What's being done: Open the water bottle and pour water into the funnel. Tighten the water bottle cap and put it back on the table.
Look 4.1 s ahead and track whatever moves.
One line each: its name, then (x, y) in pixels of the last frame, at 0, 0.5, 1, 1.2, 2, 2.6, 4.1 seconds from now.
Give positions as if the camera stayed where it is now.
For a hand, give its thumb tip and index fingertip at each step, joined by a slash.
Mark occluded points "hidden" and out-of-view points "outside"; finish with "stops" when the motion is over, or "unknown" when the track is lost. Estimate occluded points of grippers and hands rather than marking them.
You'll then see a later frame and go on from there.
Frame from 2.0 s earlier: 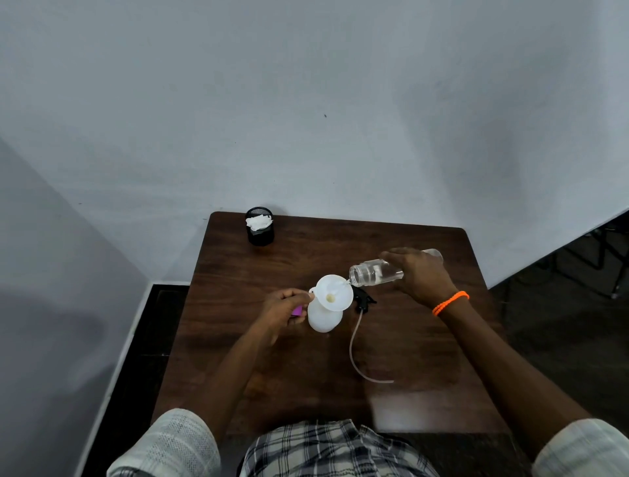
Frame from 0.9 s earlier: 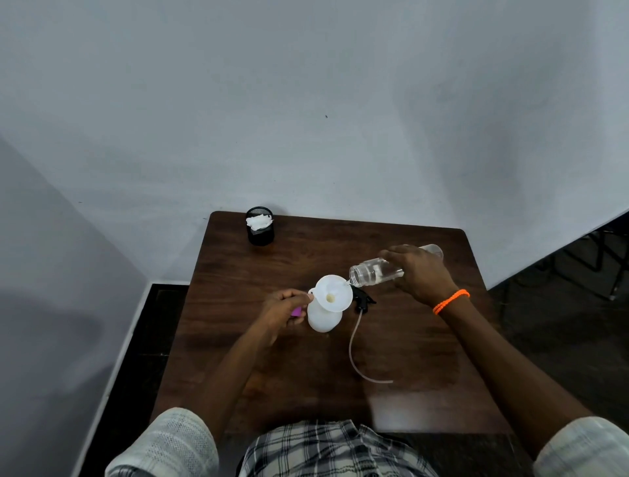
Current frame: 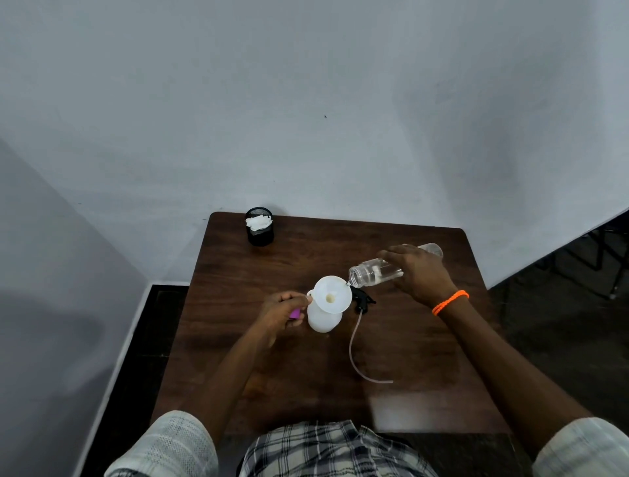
clear water bottle: (395, 266) (395, 265) (394, 265) (394, 264) (395, 263) (395, 262) (359, 229)
purple bottle cap: (295, 314) (296, 313) (296, 313) (295, 314) (296, 315) (296, 316) (340, 176)
left hand: (310, 299)/(309, 301) (311, 299)/(311, 300) (311, 299)/(311, 301) (311, 300)/(310, 301) (311, 301)/(311, 303) (312, 301)/(310, 303) (353, 184)/(328, 150)
right hand: (401, 282)/(383, 259) (400, 281)/(383, 258) (400, 281)/(383, 258) (400, 280)/(384, 258) (401, 277)/(383, 256) (398, 276)/(382, 255) (340, 233)/(359, 207)

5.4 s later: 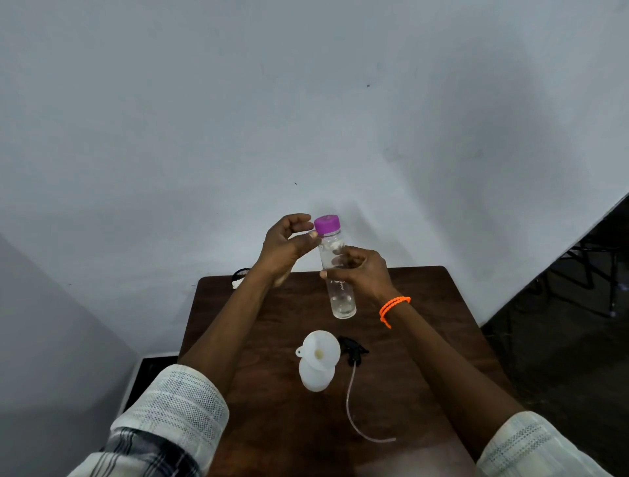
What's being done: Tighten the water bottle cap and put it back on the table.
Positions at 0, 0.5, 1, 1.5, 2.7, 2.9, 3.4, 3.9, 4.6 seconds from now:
clear water bottle: (337, 274) (337, 269) (337, 270) (337, 270) (338, 272) (338, 273) (337, 275) (327, 270) (300, 278)
purple bottle cap: (327, 224) (332, 219) (333, 221) (332, 220) (334, 224) (334, 223) (328, 226) (326, 236) (303, 256)
left hand: (317, 236)/(311, 224) (322, 224)/(316, 222) (318, 219)/(315, 220) (330, 221)/(320, 220) (323, 222)/(325, 223) (321, 222)/(328, 223) (315, 225)/(326, 224) (317, 238)/(321, 228) (294, 262)/(297, 253)
right hand: (323, 275)/(335, 257) (323, 268)/(336, 252) (324, 270)/(336, 254) (324, 270)/(337, 257) (326, 271)/(335, 258) (325, 271)/(335, 258) (328, 272)/(332, 256) (321, 274)/(326, 259) (297, 272)/(302, 266)

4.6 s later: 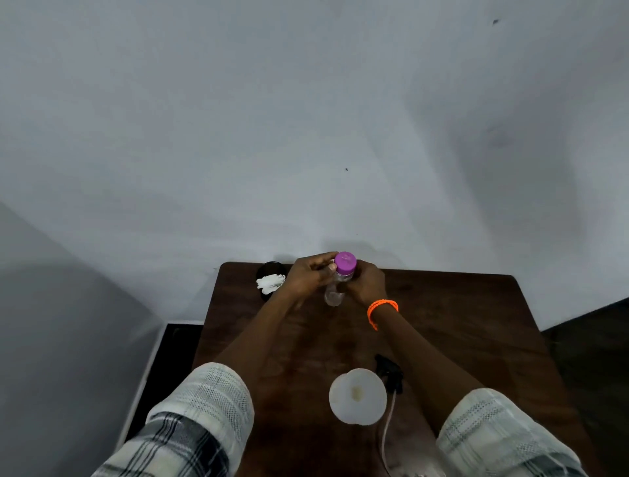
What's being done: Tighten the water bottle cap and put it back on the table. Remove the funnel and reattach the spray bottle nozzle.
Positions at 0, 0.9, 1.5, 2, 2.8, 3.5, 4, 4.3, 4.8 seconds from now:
white funnel: (361, 395) (361, 395) (361, 395) (362, 397) (360, 391) (360, 392) (376, 366) (376, 342) (375, 309)
left hand: (334, 269)/(338, 257) (310, 260)/(313, 258) (319, 341)/(319, 345) (337, 402)/(334, 399) (331, 379)/(334, 396) (330, 388)/(336, 386) (351, 356)/(356, 355) (358, 341)/(359, 340) (363, 321)/(360, 318)
right hand: (336, 280)/(342, 271) (342, 294)/(343, 276) (373, 339)/(377, 332) (382, 386)/(380, 381) (382, 383)/(379, 380) (380, 382)/(376, 380) (394, 351)/(387, 362) (389, 339)/(383, 345) (374, 326)/(385, 308)

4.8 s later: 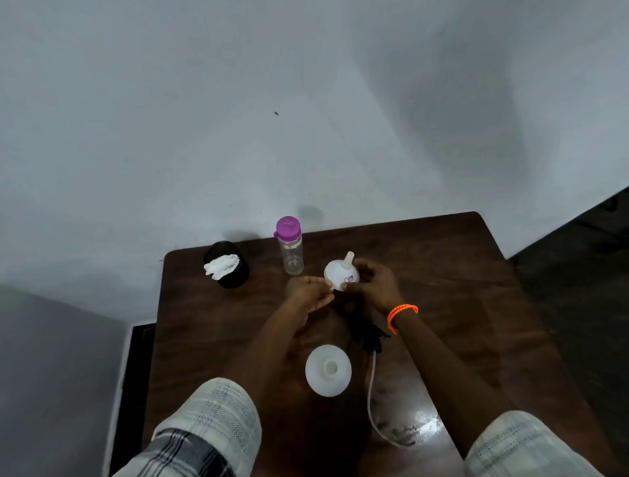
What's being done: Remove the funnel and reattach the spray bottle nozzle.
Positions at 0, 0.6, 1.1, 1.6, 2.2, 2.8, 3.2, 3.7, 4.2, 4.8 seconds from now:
white funnel: (342, 272) (341, 257) stops
black spray nozzle with tube: (371, 336) (371, 336) (371, 336) (371, 336) (366, 331) (387, 301) (399, 228) (386, 214) (389, 218) (324, 278)
white spray bottle: (328, 371) (328, 371) (328, 371) (328, 371) (332, 368) (330, 361) (311, 354) (312, 349) (311, 336) (320, 320)
left hand: (331, 287)/(328, 285) (334, 272)/(333, 273) (330, 283)/(335, 282) (312, 330)/(317, 325) (339, 412)/(323, 344) (342, 393)/(319, 340) (327, 395)/(300, 341) (333, 394)/(305, 335) (331, 379)/(301, 319) (346, 366)/(311, 300)
right hand: (342, 291)/(353, 269) (346, 268)/(349, 250) (356, 273)/(365, 254) (380, 325)/(389, 321) (354, 344)/(372, 339) (381, 317)/(391, 317) (397, 245)/(395, 246) (381, 227)/(378, 230) (384, 244)/(387, 229) (321, 318)/(343, 281)

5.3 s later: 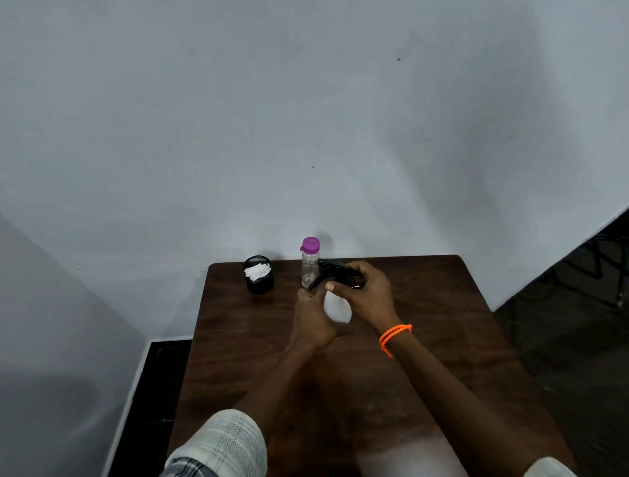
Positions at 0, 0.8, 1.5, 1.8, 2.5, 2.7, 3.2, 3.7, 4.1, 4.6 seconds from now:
black spray nozzle with tube: (337, 273) (341, 270) (343, 263) (347, 264) (343, 263) (351, 262) (348, 264) (343, 264) (345, 268) (343, 274)
left hand: (354, 329)/(335, 285) (353, 324)/(341, 284) (356, 315)/(342, 289) (346, 306)/(341, 281) (353, 320)/(341, 289) stops

